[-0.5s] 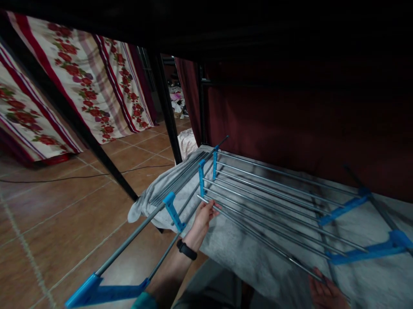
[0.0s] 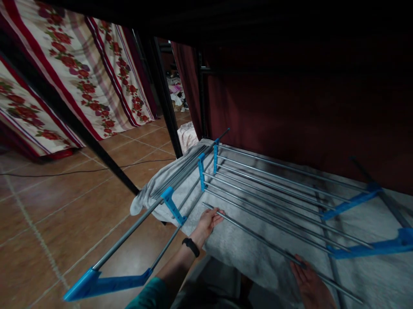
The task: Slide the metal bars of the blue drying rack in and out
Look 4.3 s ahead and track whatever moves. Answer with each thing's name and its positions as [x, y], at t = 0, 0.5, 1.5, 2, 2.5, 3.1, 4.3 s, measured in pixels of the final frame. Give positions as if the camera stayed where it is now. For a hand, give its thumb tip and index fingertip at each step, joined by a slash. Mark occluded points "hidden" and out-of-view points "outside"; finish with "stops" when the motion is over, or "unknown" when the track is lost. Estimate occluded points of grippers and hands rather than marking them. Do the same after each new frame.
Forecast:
gray metal bar: [265, 242] [264, 241] [255, 234] [254, 233] [254, 233] [251, 230] [247, 228]

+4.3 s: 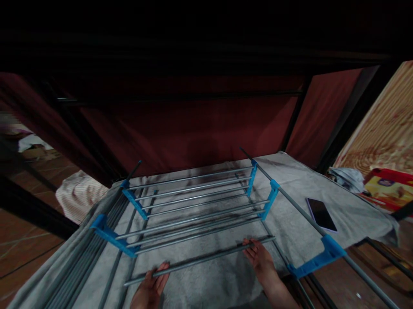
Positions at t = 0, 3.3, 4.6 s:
gray metal bar: [205, 258] [206, 250] [202, 256]
left hand: [156, 274]/[156, 269] [145, 275]/[146, 272] [144, 278]/[143, 273]
right hand: [253, 241]/[253, 242] [227, 266]/[225, 260] [267, 229]/[268, 229]

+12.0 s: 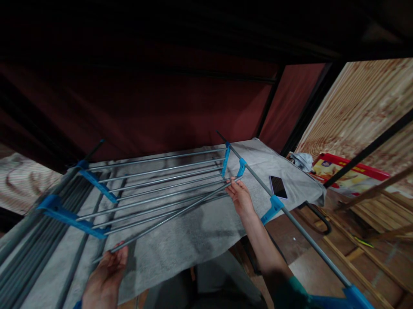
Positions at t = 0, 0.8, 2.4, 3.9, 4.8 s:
gray metal bar: [177, 215] [189, 216] [162, 223] [163, 221] [149, 221]
left hand: [118, 254]/[110, 251] [106, 234]/[103, 235] [112, 231]/[104, 227] [117, 227]/[107, 221] [130, 223]/[121, 218]
right hand: [231, 180]/[233, 181] [254, 201]/[249, 196] unknown

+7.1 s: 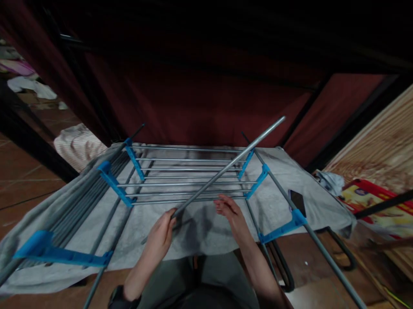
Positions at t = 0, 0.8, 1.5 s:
gray metal bar: [205, 186] [192, 211] [202, 211]
left hand: [174, 219]/[177, 213] [164, 225]/[167, 218] [163, 222]/[166, 221]
right hand: [220, 204]/[219, 199] [246, 189]/[247, 190] [257, 197]/[257, 200]

